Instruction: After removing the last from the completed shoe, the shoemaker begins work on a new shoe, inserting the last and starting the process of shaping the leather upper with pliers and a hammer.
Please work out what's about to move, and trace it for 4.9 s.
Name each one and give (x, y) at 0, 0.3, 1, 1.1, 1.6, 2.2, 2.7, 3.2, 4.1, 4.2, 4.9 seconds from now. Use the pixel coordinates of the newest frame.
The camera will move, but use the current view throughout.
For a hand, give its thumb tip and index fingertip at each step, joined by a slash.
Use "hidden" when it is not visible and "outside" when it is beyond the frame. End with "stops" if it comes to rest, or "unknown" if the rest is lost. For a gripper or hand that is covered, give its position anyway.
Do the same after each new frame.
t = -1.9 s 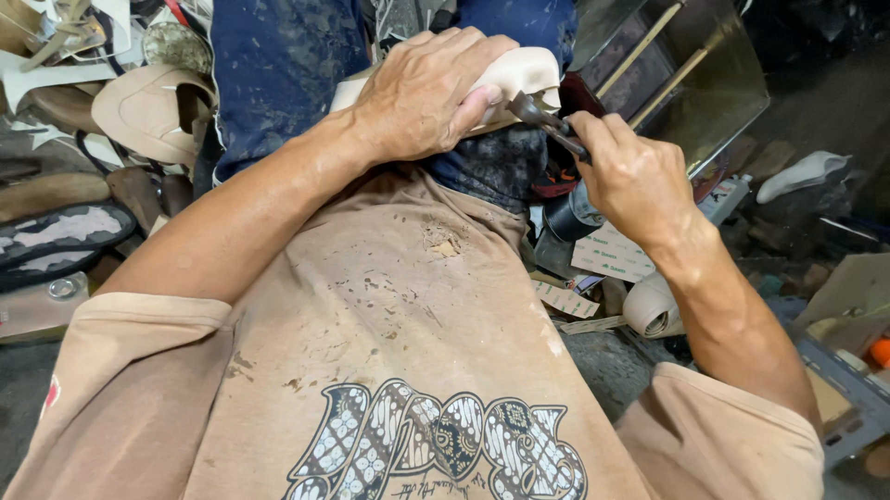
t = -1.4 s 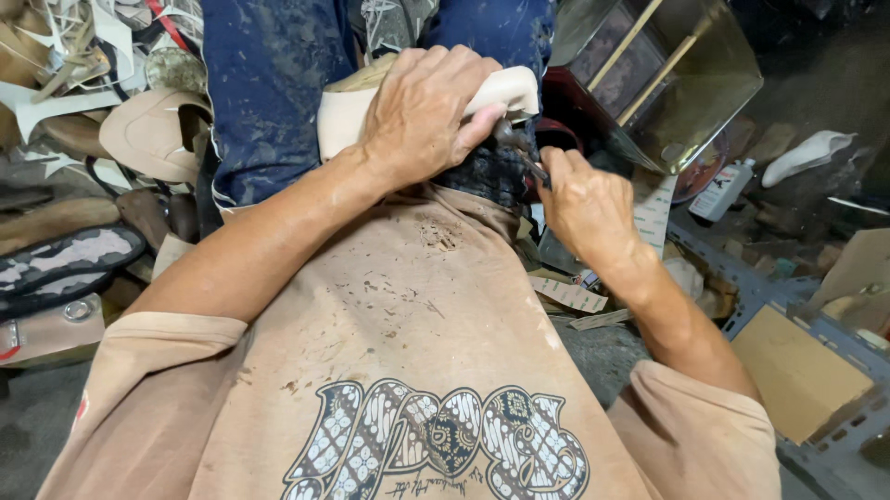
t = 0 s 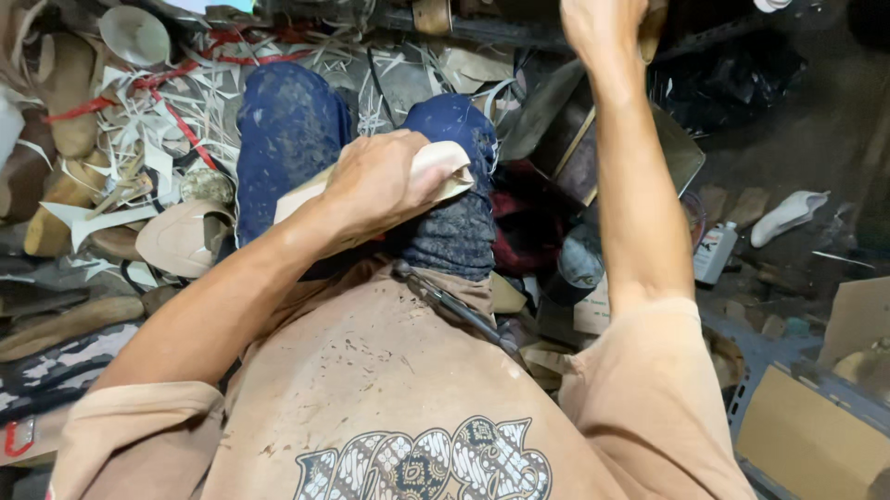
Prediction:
beige leather shoe on wooden last: (375, 192) (380, 191) (376, 203) (376, 204) (369, 174) (375, 185) (377, 185) (397, 226) (386, 160) stops
wooden-handled cobbler's hammer: hidden outside (332, 125) (294, 132) (326, 170) (257, 199) (361, 161) (529, 186) (398, 117) (397, 113) (421, 37)
left hand: (449, 173)/(426, 170) (429, 186)/(436, 147) (422, 197)/(435, 151) (418, 193)/(432, 149) (427, 195)/(441, 150) (454, 186)/(407, 165) (451, 196)/(408, 166) (398, 262)/(384, 233) (388, 197)/(374, 179) (388, 197)/(374, 179) (374, 196)/(372, 171)

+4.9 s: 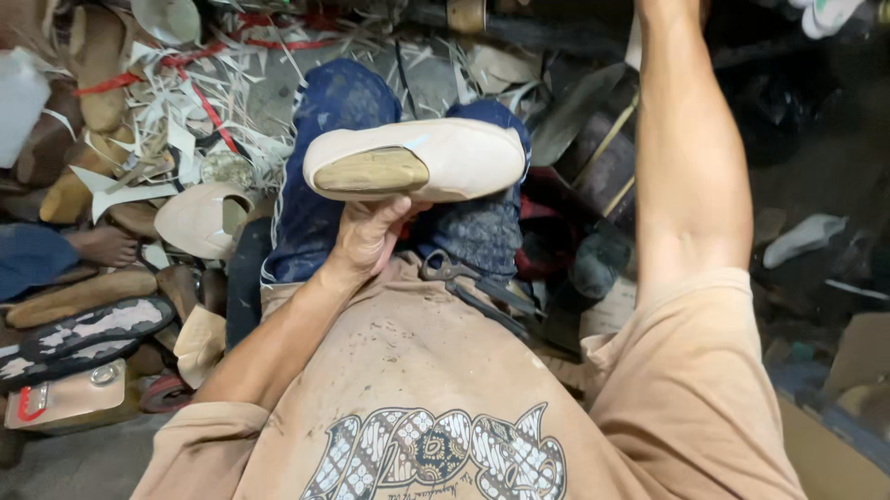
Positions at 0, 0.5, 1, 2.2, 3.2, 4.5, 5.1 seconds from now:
beige leather shoe on wooden last: (414, 160) (396, 127) (396, 134) (411, 197) (367, 180) (379, 172) (355, 157)
black-handled metal pliers: (476, 287) (476, 287) (509, 315) (503, 140) (422, 323) (417, 285) (401, 241)
wooden-handled cobbler's hammer: (605, 27) outside stops
left hand: (404, 193)/(404, 167) (354, 88)/(423, 76) (351, 98)/(421, 85) (444, 120)/(430, 119) (382, 212)/(359, 159) (385, 211)/(379, 162) (352, 203)/(332, 142)
right hand: outside (524, 201)/(526, 197) (528, 303)/(513, 291) (461, 139)/(478, 135) (423, 323)/(388, 280) (423, 281)/(394, 252) (412, 242)/(400, 229)

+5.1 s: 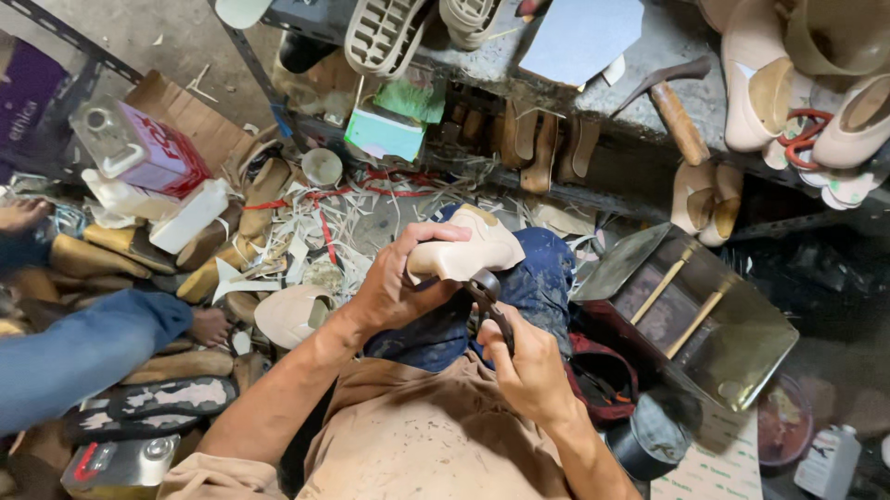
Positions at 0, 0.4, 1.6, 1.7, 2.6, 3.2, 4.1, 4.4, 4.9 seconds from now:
beige leather shoe on wooden last: (467, 247) (479, 254) (481, 247) (479, 246) (480, 246) (492, 229) (508, 249) (499, 254) (499, 255)
black-handled metal pliers: (491, 314) (493, 342) (482, 323) (479, 323) (473, 323) (488, 295) (506, 319) (501, 311) (488, 325)
left hand: (458, 280)/(454, 235) (471, 288)/(468, 247) (465, 281)/(457, 239) (462, 284)/(457, 234) (458, 269)/(452, 241) (464, 234)/(465, 208) (482, 261)/(487, 232) (472, 262)/(468, 222) (474, 271)/(469, 236)
right hand: (492, 330)/(483, 319) (495, 354)/(471, 330) (477, 337)/(468, 335) (476, 333)/(464, 324) (472, 329)/(470, 319) (489, 305)/(470, 284) (513, 338)/(499, 305) (513, 323)/(507, 310) (497, 325)/(491, 319)

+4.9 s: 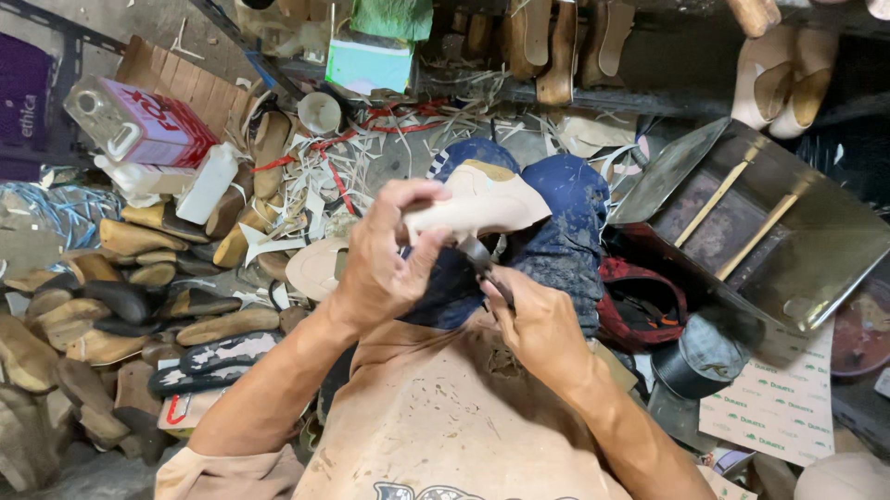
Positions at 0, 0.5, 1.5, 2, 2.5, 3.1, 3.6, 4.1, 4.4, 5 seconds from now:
beige leather shoe on wooden last: (476, 206) (477, 214) (472, 223) (503, 244) (497, 236) (494, 234) (486, 234) (461, 227) (495, 215) (505, 224)
black-handled metal pliers: (491, 276) (493, 268) (477, 289) (568, 368) stops
wooden-handled cobbler's hammer: (752, 14) (752, 14) (752, 14) (752, 14) (707, 16) (468, 227) (491, 215) (648, 267) (678, 288) (630, 234)
left hand: (447, 230)/(437, 188) (446, 224)/(440, 196) (448, 247)/(434, 217) (475, 231)/(462, 223) (462, 239)/(460, 211) (469, 240)/(472, 206) (466, 237)/(467, 201) (500, 244)/(472, 190) (549, 293)/(540, 234) (523, 259)/(508, 220)
right hand: (494, 279)/(488, 272) (494, 278)/(488, 288) (477, 293)/(472, 291) (659, 157)/(659, 140) (680, 49)/(678, 28) (487, 238)/(499, 232) (505, 229)/(509, 239) (631, 271)/(625, 281) (659, 292)/(655, 289) (611, 241)/(616, 251)

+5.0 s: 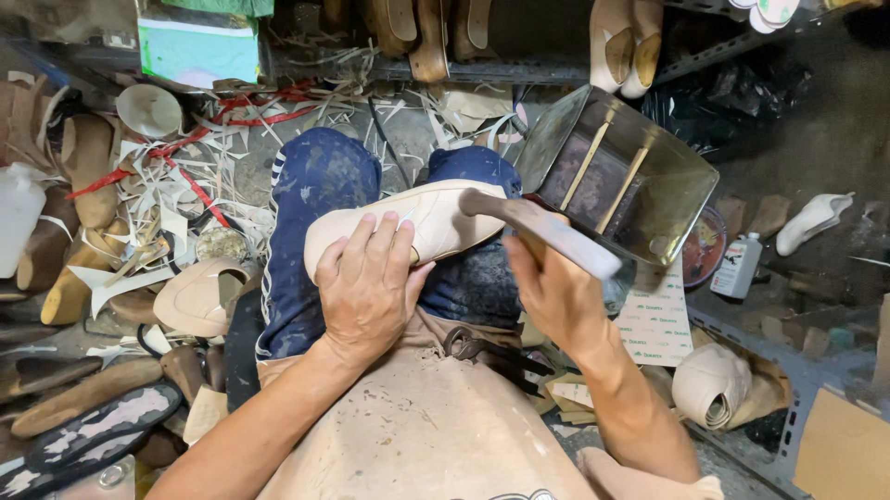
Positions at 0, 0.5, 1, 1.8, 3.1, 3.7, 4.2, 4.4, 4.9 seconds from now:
beige leather shoe on wooden last: (406, 226) (402, 227) (406, 227) (399, 227) (414, 227) (391, 200) (412, 186) (401, 186) (396, 200)
black-handled metal pliers: (494, 356) (494, 356) (494, 356) (494, 356) (494, 356) (494, 356) (494, 352) (520, 345) (523, 318)
wooden-handled cobbler's hammer: (537, 236) (517, 197) (508, 299) (567, 250) (620, 103) outside stops
left hand: (431, 261)/(408, 223) (431, 264)/(406, 225) (434, 255)/(403, 215) (429, 254)/(397, 215) (448, 324)/(449, 308) (349, 159)/(422, 124) (355, 139)/(442, 119) (346, 142)/(435, 127) (336, 155)/(437, 132)
right hand: (516, 234)/(521, 241) (504, 212)/(505, 223) (488, 287)/(494, 280) (541, 236)/(535, 248) (599, 119)/(614, 86) (544, 78)/(553, 33) (498, 352)/(508, 341) (526, 338)/(518, 332) (521, 300)/(507, 298)

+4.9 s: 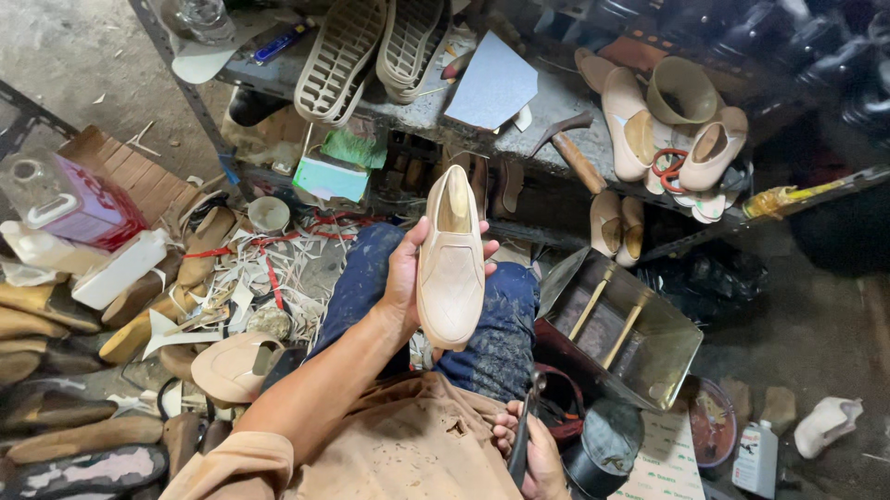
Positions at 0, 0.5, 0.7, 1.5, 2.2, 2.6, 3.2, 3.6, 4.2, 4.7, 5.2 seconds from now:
beige leather shoe on wooden last: (451, 258) (452, 279) (452, 280) (450, 309) (437, 247) (445, 242) (440, 246) (453, 261) (466, 271) (447, 254) (465, 280)
black-handled metal pliers: (526, 424) (538, 420) (539, 424) (550, 391) (457, 307) (477, 275) (462, 306) (504, 288) (503, 336) (476, 337) (501, 339)
left hand: (424, 222)/(482, 226) (429, 243)/(484, 228) (429, 241)/(485, 229) (453, 290)/(431, 246) (416, 241)/(437, 226) (425, 233)/(440, 222) (422, 237)/(435, 219) (455, 285)/(463, 239) (460, 296)/(478, 255) (453, 276)/(455, 235) (468, 313)/(478, 276)
right hand: (525, 411)/(512, 409) (537, 413)/(528, 405) (538, 421)/(530, 406) (564, 384)/(530, 374) (454, 341)/(450, 358) (484, 301)/(469, 304) (468, 332)/(464, 333) (510, 315)/(495, 322) (521, 382)/(522, 354) (467, 360)/(431, 343) (495, 380)/(475, 384)

